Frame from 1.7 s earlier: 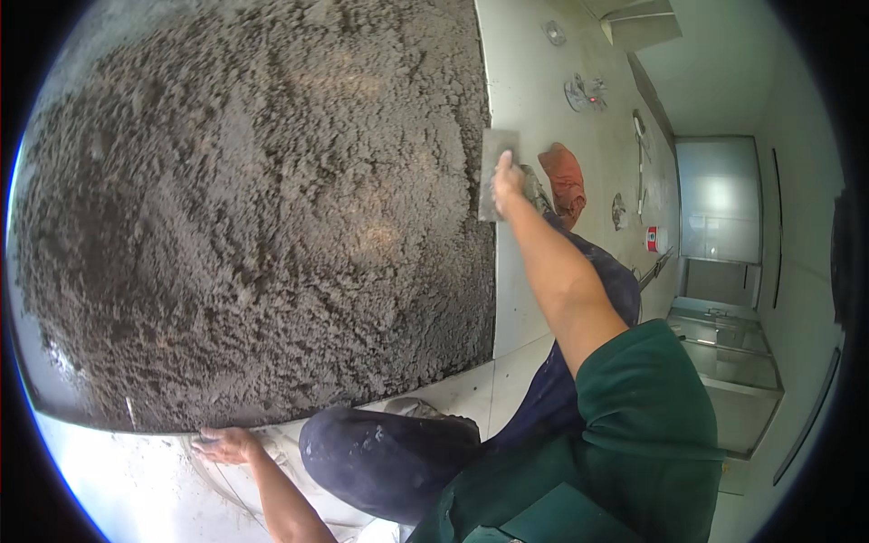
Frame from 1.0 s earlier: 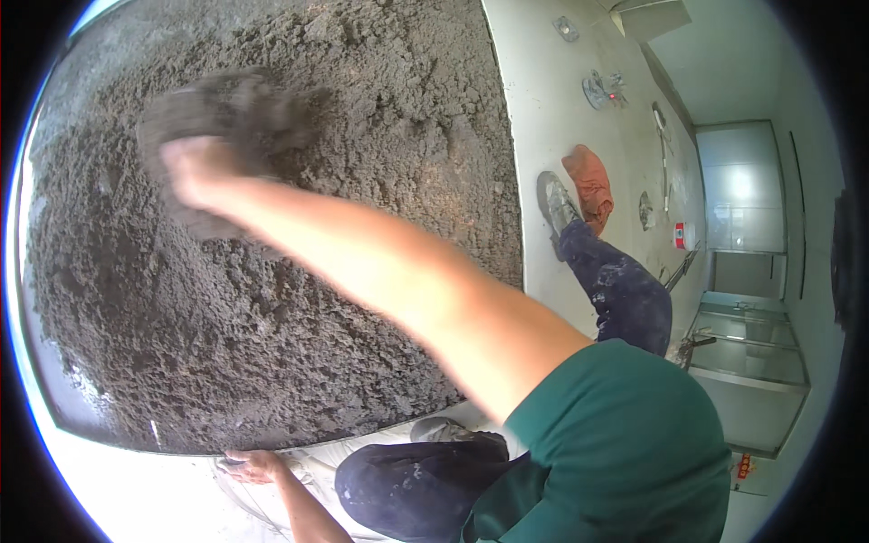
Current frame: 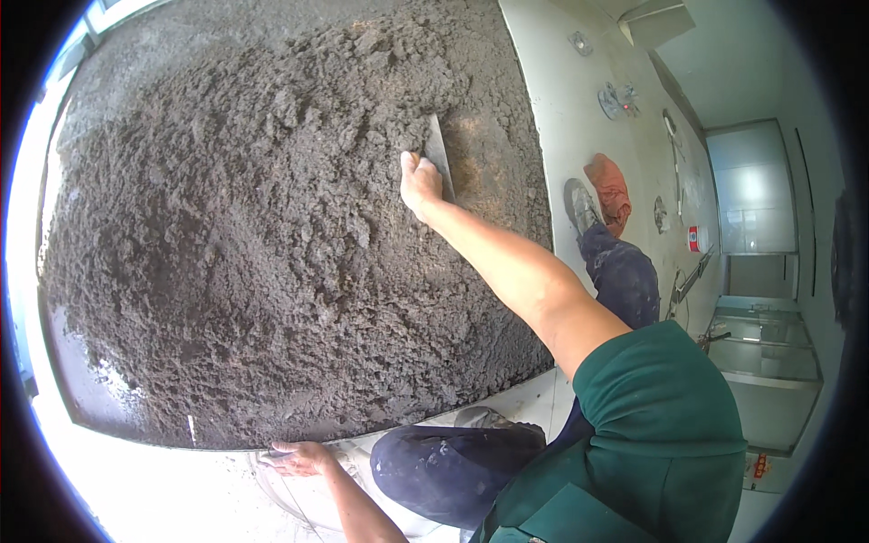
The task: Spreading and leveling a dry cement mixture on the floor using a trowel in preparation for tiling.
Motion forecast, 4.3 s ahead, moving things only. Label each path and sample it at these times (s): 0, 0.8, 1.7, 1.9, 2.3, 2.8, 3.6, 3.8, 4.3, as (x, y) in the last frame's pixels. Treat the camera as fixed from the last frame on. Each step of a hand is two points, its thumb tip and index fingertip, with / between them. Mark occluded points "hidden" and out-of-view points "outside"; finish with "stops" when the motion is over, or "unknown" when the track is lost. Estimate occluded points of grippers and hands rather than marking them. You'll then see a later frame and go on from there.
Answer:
steel trowel with wooden handle: (436, 160) (312, 95) (204, 103) (267, 112) (177, 159) (246, 261) (240, 92) (221, 127) (170, 279)
left hand: (271, 444)/(259, 461) (270, 451)/(258, 467) (278, 444)/(267, 462) (284, 431)/(268, 449) (284, 432)/(267, 450) (288, 442)/(270, 456) (283, 444)/(268, 457) (283, 446)/(268, 461) (280, 440)/(264, 453)
right hand: (405, 151)/(411, 168) (285, 99)/(278, 120) (175, 122)/(178, 123) (235, 119)/(257, 118) (165, 189)/(198, 173) (262, 289)/(267, 267) (237, 105)/(259, 94) (217, 163)/(242, 147) (190, 309)/(196, 277)

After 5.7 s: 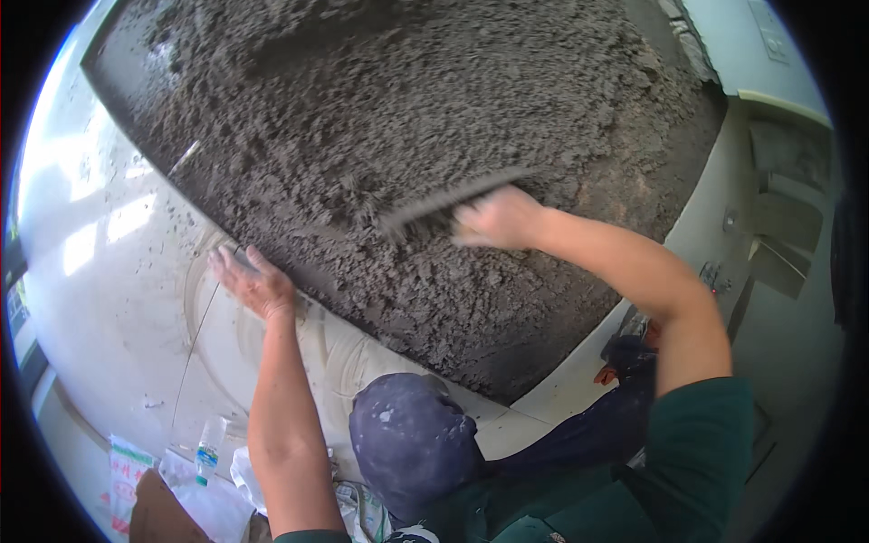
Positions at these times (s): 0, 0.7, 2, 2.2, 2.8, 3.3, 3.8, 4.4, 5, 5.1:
steel trowel with wooden handle: (458, 202) (382, 178) (465, 297) (432, 322) (424, 335) (473, 372) (451, 361) (522, 263) (426, 346) (419, 332)
left hand: (252, 245)/(221, 246) (250, 250)/(225, 243) (237, 248)/(214, 239) (243, 246)/(222, 238) (243, 245)/(221, 235) (240, 238)/(215, 229) (238, 245)/(214, 234) (387, 354)/(341, 333) (338, 352)/(302, 350) (348, 342)/(310, 339)
right hand: (461, 239)/(474, 223) (392, 233)/(403, 199) (439, 340)/(463, 329) (414, 358)/(436, 346) (410, 364)/(426, 358) (461, 392)/(472, 389) (434, 387)/(443, 380) (498, 286)/(517, 288) (410, 378)/(427, 368) (405, 362)/(422, 351)

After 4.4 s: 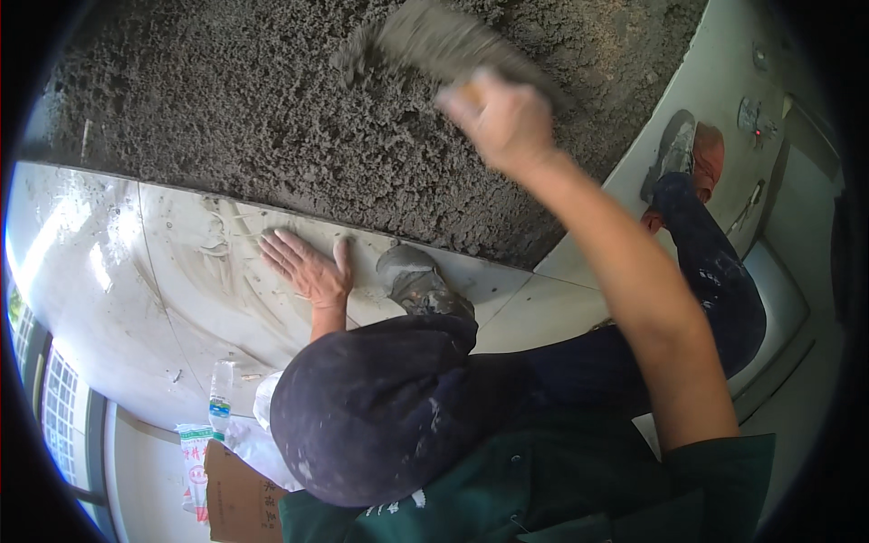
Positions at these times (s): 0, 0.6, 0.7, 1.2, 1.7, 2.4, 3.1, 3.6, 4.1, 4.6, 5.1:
steel trowel with wooden handle: (468, 61) (378, 213) (361, 196) (342, 61) outside (460, 135) (492, 240) (536, 210) (562, 226) (557, 236) (578, 158)
left hand: (342, 238)/(275, 230) (288, 254)/(253, 265) (292, 238)/(254, 250) (283, 217)/(242, 227) (283, 215)/(245, 222) (274, 221)/(237, 227) (264, 216)/(227, 221) (264, 214)/(226, 221) (260, 216)/(222, 223) (263, 212)/(225, 219) (258, 217)/(222, 224)
right hand: (438, 100)/(478, 101) (368, 261)/(389, 241) (353, 240)/(375, 221) (330, 121)/(373, 98) outside (475, 187)/(483, 155) (474, 268)/(489, 265) (527, 247)/(545, 237) (566, 266)/(577, 245) (566, 275)/(574, 253) (572, 208)/(588, 191)

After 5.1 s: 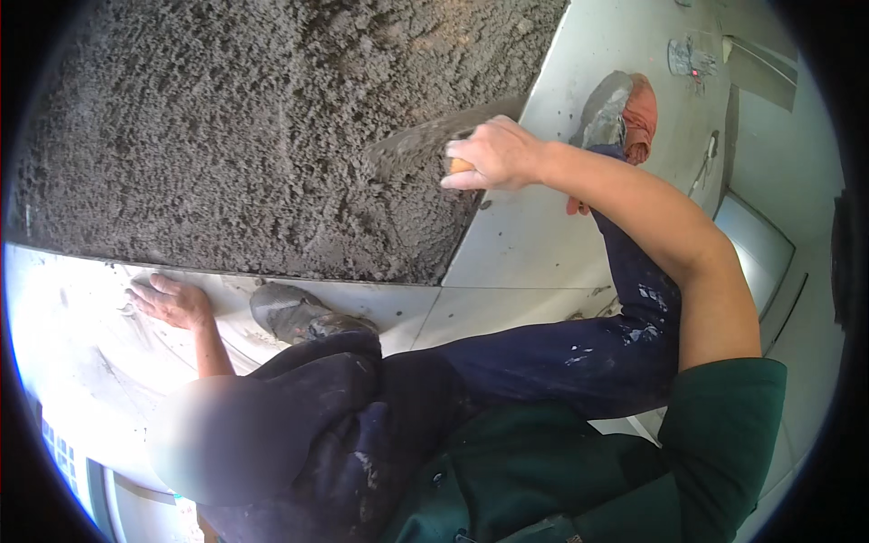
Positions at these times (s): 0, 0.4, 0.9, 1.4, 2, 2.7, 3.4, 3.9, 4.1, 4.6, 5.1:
steel trowel with wooden handle: (448, 140) (356, 125) (344, 61) outside outside hidden outside (115, 94) hidden hidden outside
left hand: (153, 274)/(131, 285) (155, 275)/(133, 285) (161, 275)/(138, 282) (159, 279)/(136, 288) (162, 270)/(140, 283) (166, 258)/(143, 272) unknown
right hand: (452, 199)/(472, 175) (331, 172)/(368, 156) (309, 105)/(352, 102) (254, 21)/(304, 17) outside unknown

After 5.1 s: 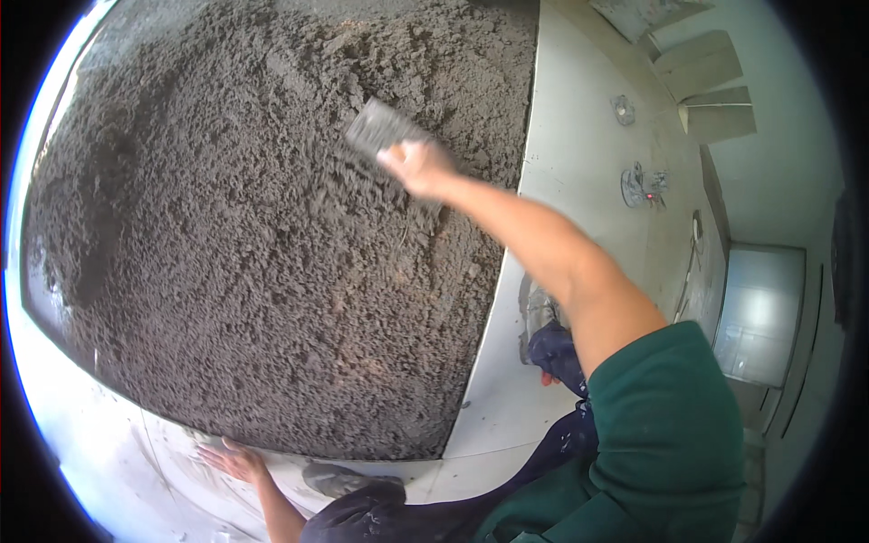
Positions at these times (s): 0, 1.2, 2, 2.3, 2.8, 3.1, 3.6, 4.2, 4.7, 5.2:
steel trowel with wooden handle: (396, 143) (464, 281) (469, 295) (409, 244) (444, 257) (426, 211) (446, 235) (343, 235) (407, 157) (414, 321)
left hand: (221, 441)/(199, 446) (540, 486)/(506, 493) (558, 491)/(521, 499) (561, 490)/(523, 499) (565, 495)/(528, 504) (565, 496)/(532, 503) (565, 496)/(534, 502) (573, 493)/(539, 504) (564, 498)/(533, 504) (561, 489)/(528, 498)
right hand: (381, 154)/(402, 173) (492, 303)/(490, 278) (492, 323)/(486, 303) (426, 273)/(425, 250) (462, 284)/(460, 261) (437, 248)/(441, 224) (464, 256)/(466, 235) (348, 262)/(363, 248) (391, 191)/(404, 174) (438, 337)/(434, 320)

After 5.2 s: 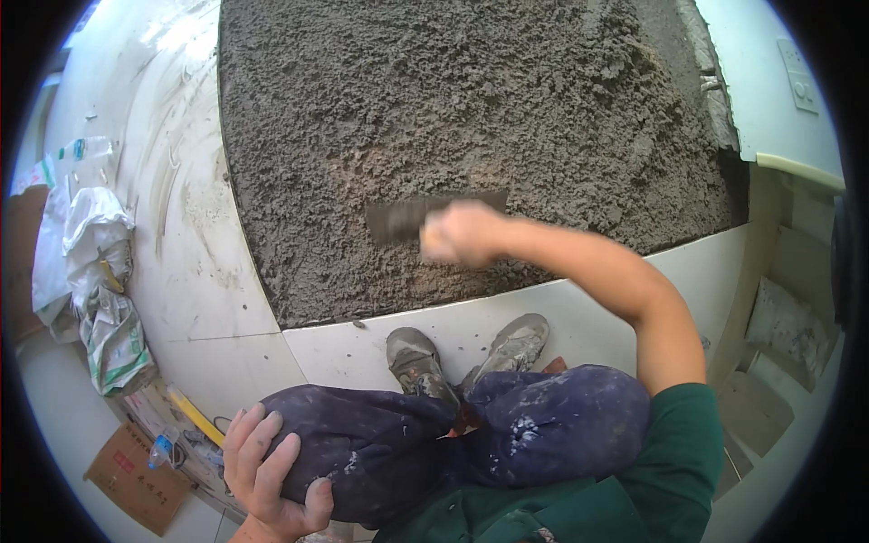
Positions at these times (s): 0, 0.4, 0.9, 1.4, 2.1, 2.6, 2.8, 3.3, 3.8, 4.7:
steel trowel with wooden handle: (434, 219) (452, 53) (431, 288) (466, 209) (580, 217) (669, 161) (605, 212) (574, 259) (664, 175) (644, 116)
left hand: (321, 482)/(288, 440) (316, 487)/(280, 453) (312, 488)/(278, 451) (295, 476)/(264, 433) (320, 448)/(289, 391) (317, 426)/(291, 370) (318, 418)/(296, 361) (309, 424)/(284, 363) (325, 377)/(320, 327) (483, 457)/(451, 433)
right hand: (430, 252)/(443, 241) (416, 80)/(425, 74) (435, 327)/(444, 308) (453, 235)/(461, 233) (566, 258)/(580, 248) (654, 167)/(657, 188) (589, 233)/(603, 239) (567, 293)/(587, 285) (656, 178)/(652, 196) (632, 128)/(636, 134)

